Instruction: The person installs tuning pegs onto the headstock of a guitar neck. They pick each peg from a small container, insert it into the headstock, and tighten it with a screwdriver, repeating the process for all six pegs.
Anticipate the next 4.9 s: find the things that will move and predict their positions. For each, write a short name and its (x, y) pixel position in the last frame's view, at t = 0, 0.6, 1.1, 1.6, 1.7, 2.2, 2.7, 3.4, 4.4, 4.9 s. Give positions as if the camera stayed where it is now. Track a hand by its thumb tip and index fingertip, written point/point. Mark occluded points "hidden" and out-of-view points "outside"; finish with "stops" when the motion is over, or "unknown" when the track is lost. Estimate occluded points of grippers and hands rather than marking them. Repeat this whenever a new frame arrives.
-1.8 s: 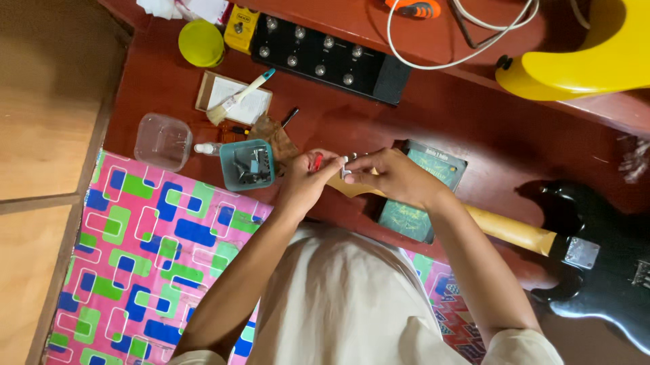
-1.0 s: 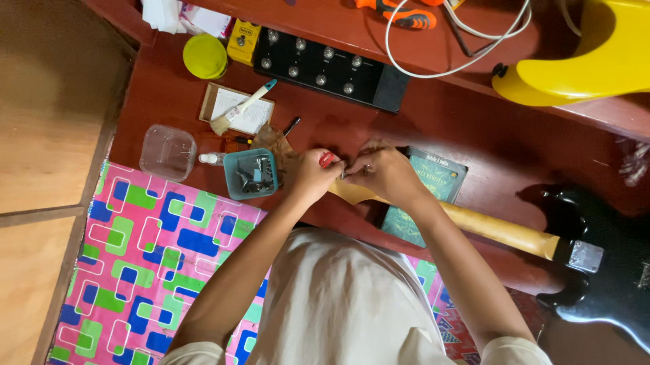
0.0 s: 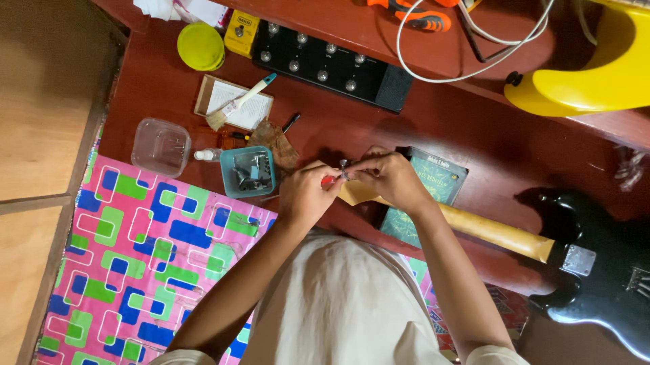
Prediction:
red-handled screwdriver: (328, 181) (323, 184) (232, 209) (211, 203) (210, 199) (210, 197) (212, 198) (211, 197) (199, 197) (201, 198)
teal plastic container: (248, 172) (248, 172) (248, 172) (241, 171) (240, 170) (248, 171) (247, 169) (256, 170) (262, 176) (260, 178)
left hand: (342, 180)/(340, 175) (340, 185)/(338, 174) (244, 210)/(243, 207) (219, 201)/(226, 184) (218, 199)/(222, 184) (216, 197)/(223, 187) (218, 200)/(224, 187) (217, 198)/(218, 188) (210, 193)/(215, 181) (209, 192)/(215, 177)
right hand: (353, 177)/(347, 172) (361, 173)/(356, 164) (297, 204)/(293, 200) (265, 166)/(266, 167) (266, 167)/(265, 170) (271, 174)/(275, 176) (247, 183)/(254, 181) (276, 177)/(270, 182) (280, 191)/(283, 188) (276, 199)/(279, 197)

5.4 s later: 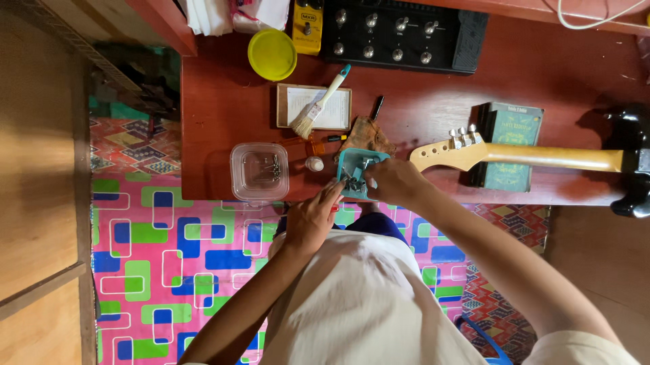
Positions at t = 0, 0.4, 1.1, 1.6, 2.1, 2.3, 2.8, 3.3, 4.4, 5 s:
red-handled screwdriver: (334, 208) (341, 214) (462, 158) (461, 158) (461, 157) (461, 156) (463, 156) (462, 155) (459, 156) (510, 148)
left hand: (338, 199)/(343, 185) (350, 204)/(352, 186) (459, 154)/(480, 140) (467, 147)/(476, 137) (469, 145)/(475, 139) (472, 144)/(475, 139) (471, 144)/(478, 137) (469, 147)/(477, 138) (460, 152)/(473, 139) (554, 148)/(550, 135)
right hand: (369, 188)/(374, 187) (392, 182)/(391, 172) (484, 151)/(485, 146) (475, 153)/(476, 147) (473, 151)/(474, 144) (472, 148)/(474, 144) (473, 149)/(477, 147) (475, 148)/(476, 149) (467, 149)/(472, 151) (510, 185)/(530, 185)

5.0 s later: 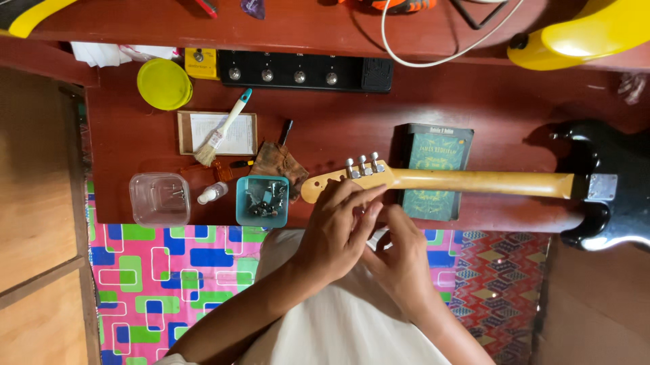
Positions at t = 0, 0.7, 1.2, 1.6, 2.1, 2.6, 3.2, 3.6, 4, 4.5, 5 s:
red-handled screwdriver: (384, 186) (447, 182) (439, 181) (432, 186) (416, 182) (442, 168) (414, 189) (406, 187) (398, 188) (395, 188) (389, 188)
left hand: (375, 205)/(386, 186) (358, 182)/(363, 181) (355, 180)/(360, 179) (355, 181)/(361, 178) (357, 182)/(361, 178) (356, 181)/(360, 177) (356, 181)/(362, 179) (415, 202)/(415, 186) (400, 194)/(412, 182) (403, 195)/(416, 185) (400, 197)/(408, 184)
right hand: (358, 235)/(377, 236) (448, 178)/(439, 177) (436, 176)/(428, 175) (421, 181)/(423, 179) (390, 174)/(407, 178) (429, 158)/(431, 164) (391, 184)/(403, 181) (391, 186)/(397, 180) (393, 196)/(394, 195) (388, 192)/(390, 181) (381, 188)/(387, 181)

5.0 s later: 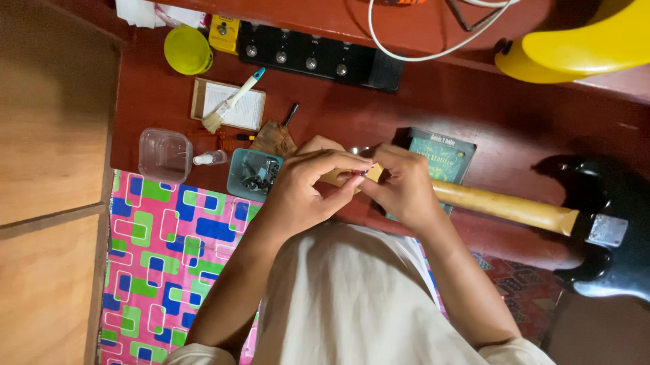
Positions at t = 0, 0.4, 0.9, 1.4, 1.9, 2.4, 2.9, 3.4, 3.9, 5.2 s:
red-handled screwdriver: (359, 172) (357, 168) (353, 175) (345, 164) (357, 167) (368, 177) (369, 174) (363, 171) (363, 171) (317, 146)
left hand: (362, 180)/(369, 168) (362, 174)/(370, 167) (360, 191)/(363, 175) (355, 175)/(358, 169) (362, 175)/(373, 170) (367, 179)/(378, 177) (369, 181)/(376, 174) (358, 174)/(370, 169) (363, 173)/(376, 164) (336, 143)/(337, 130)
right hand: (357, 174)/(363, 169) (359, 168)/(370, 157) (367, 165)/(375, 176) (371, 167)/(380, 176) (362, 171)/(372, 170) (364, 177)/(366, 176) (362, 177)/(367, 181) (355, 168)/(366, 166) (364, 173)/(371, 164) (358, 172)/(362, 166)

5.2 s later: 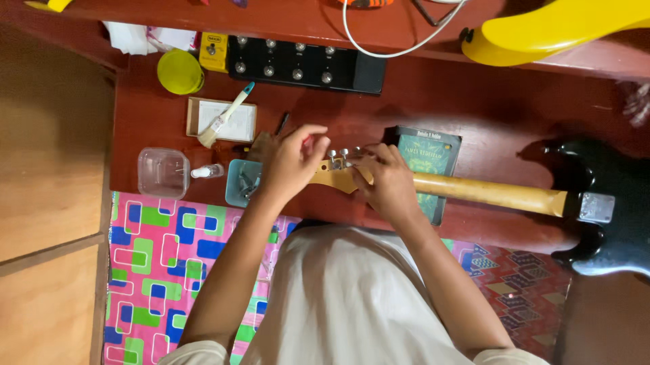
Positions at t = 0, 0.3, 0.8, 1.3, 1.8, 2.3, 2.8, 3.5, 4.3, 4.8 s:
red-handled screwdriver: (308, 145) (311, 152) (313, 146) (317, 143) (208, 191) (204, 208) (234, 184) (282, 146) (293, 158) (275, 175)
chrome tuning peg: hidden hidden hidden hidden hidden hidden (250, 177) (317, 159) stops
left hand: (326, 141)/(326, 129) (329, 152)/(329, 149) (329, 152)/(329, 150) (328, 153)/(330, 152) (216, 189)/(218, 190) (210, 206)/(209, 210) (211, 176)/(219, 166) (309, 150)/(310, 149) (307, 162)/(306, 147) (292, 170)/(292, 162)
right hand: (350, 168)/(353, 162) (356, 159)/(359, 150) (357, 152)/(353, 145) (360, 153)/(354, 145) (293, 197)/(288, 187) (268, 179)/(265, 181) (237, 191)/(244, 177) (315, 169)/(313, 155) (325, 170)/(318, 162) (329, 169)/(324, 157)

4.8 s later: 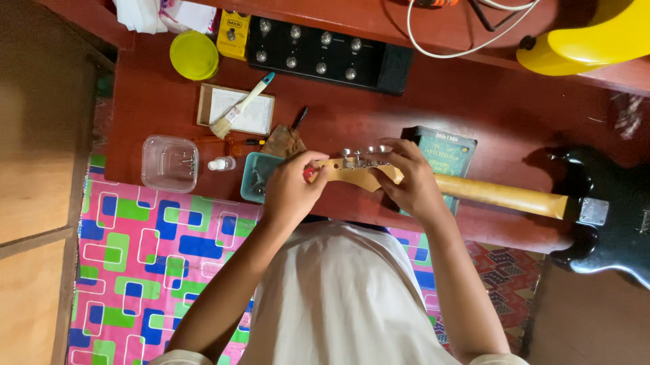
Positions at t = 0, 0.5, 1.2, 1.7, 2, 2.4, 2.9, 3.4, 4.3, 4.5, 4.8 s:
red-handled screwdriver: (310, 173) (230, 220) (241, 224) (245, 220) (228, 225) (293, 203) (330, 179) (331, 176) hidden hidden hidden
left hand: (328, 169)/(328, 160) (240, 217)/(239, 215) (248, 219)/(251, 205) (251, 221)/(254, 216) (248, 216)/(252, 205) (323, 203)/(327, 199) (344, 164)/(349, 160) (340, 164)/(348, 161) (340, 167)/(346, 163) stops
right hand: (368, 170)/(364, 157) (282, 194)/(282, 194) (288, 187)/(280, 195) (280, 184)/(275, 185) (255, 207)/(268, 202) (331, 204)/(331, 202) (371, 178)/(371, 175) (359, 175)/(360, 171) (359, 173)/(361, 175) (360, 174)/(362, 176) (353, 169)/(359, 174)

